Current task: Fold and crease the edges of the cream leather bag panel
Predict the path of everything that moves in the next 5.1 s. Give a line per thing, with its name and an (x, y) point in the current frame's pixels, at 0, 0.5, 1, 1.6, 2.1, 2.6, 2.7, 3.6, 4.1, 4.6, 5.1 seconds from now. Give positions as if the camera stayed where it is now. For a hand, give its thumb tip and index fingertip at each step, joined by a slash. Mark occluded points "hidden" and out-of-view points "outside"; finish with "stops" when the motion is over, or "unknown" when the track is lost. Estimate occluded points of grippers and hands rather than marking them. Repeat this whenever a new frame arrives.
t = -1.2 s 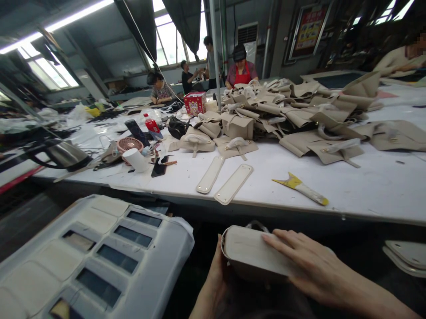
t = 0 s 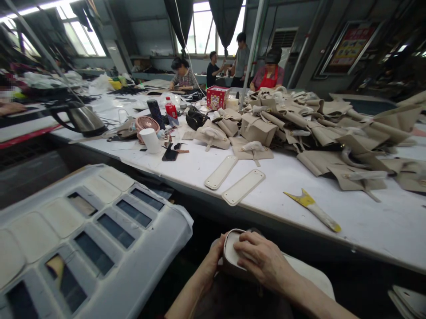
cream leather bag panel: (278, 268) (277, 268) (283, 272) (287, 272) (289, 273) (283, 266) (289, 272) (283, 270) (281, 270) (280, 269) (284, 268)
left hand: (223, 233)/(235, 237) (225, 233)/(235, 240) (229, 236)/(237, 238) (234, 239)/(238, 236) (240, 241)/(240, 242) (240, 241)/(237, 246) (241, 240)/(241, 241) (289, 278)/(315, 279) outside/(348, 307) outside/(336, 310) (339, 282)/(343, 286)
right hand: (241, 260)/(234, 256) (242, 258)/(230, 253) (245, 260)/(237, 252) (245, 259)/(238, 251) (246, 258)/(241, 252) (244, 256)/(239, 250) (246, 258)/(240, 249) (308, 257)/(289, 264) (310, 258)/(303, 265) (324, 271)/(306, 271) (345, 298)/(328, 297)

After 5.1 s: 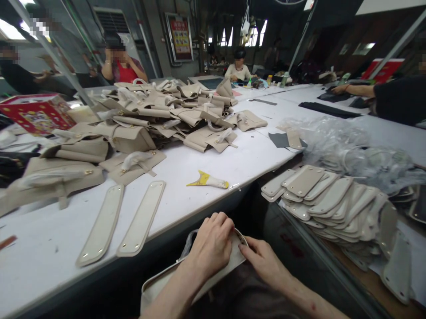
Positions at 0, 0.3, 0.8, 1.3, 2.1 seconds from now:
left hand: (230, 237)/(234, 236) (231, 233)/(241, 226) (228, 231)/(236, 235) stops
right hand: (238, 243)/(234, 249) (239, 239)/(231, 243) (235, 238)/(228, 235) (234, 241)/(228, 239) (233, 238)/(228, 244)

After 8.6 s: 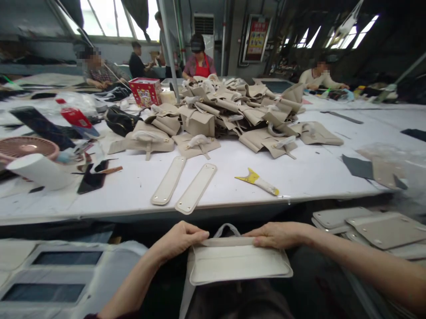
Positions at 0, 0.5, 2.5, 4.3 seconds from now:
left hand: (206, 236)/(207, 240) (223, 245)/(219, 250) (272, 271)/(270, 281) (226, 282)/(226, 280)
right hand: (254, 243)/(242, 238) (232, 248)/(231, 246) unknown

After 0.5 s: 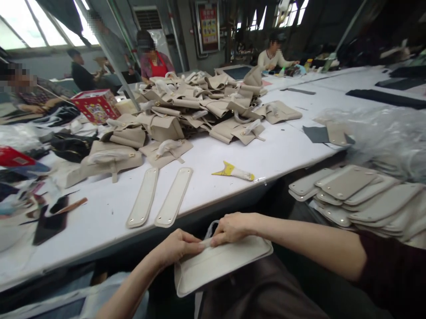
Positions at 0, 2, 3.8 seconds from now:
left hand: (204, 248)/(204, 252) (253, 255)/(253, 265) (212, 282)/(212, 281)

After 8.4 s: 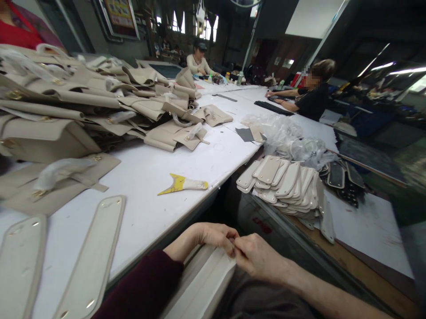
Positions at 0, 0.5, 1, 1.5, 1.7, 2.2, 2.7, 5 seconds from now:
cream leather bag panel: (203, 284) (208, 274) (206, 288) (207, 286) (209, 287) (207, 284) (205, 284) (211, 284)
yellow forked creasing tool: (184, 184) (182, 185) (198, 179) (270, 271) (258, 275) (253, 277) (247, 280) hidden
left hand: (232, 263)/(237, 251) (233, 266)/(240, 255) (234, 266)/(242, 253) (235, 263)/(242, 251) (236, 262)/(243, 250) (235, 259)/(244, 247) (233, 257)/(243, 240) (219, 236)/(219, 257)
right hand: (236, 254)/(238, 260) (186, 195)/(184, 187) (202, 180)/(197, 179) (263, 261)/(271, 273) (251, 267)/(260, 278) (245, 266)/(254, 283) (240, 263)/(245, 287) unknown

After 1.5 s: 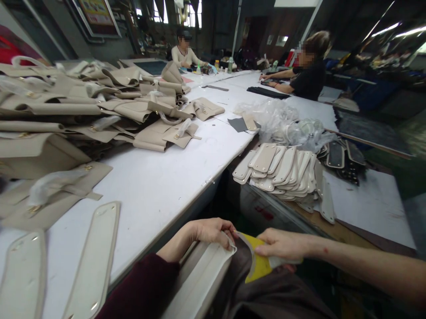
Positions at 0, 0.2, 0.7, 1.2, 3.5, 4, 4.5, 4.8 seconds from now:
cream leather bag panel: (203, 277) (205, 278) (202, 276) (201, 275) (205, 275) (199, 288) (197, 290) (197, 294)
yellow forked creasing tool: (265, 257) (254, 262) (249, 264) (243, 267) hidden hidden (220, 223) (236, 226)
left hand: (229, 254)/(237, 241) (229, 253)/(238, 239) (229, 250)/(239, 236) (226, 248)/(239, 230) (211, 230)/(214, 249) (212, 234)/(214, 248) (213, 235)/(208, 257) (213, 236)/(210, 249)
right hand: (256, 249)/(265, 259) (244, 255)/(255, 265) (240, 255)/(249, 269) (233, 253)/(241, 274) unknown

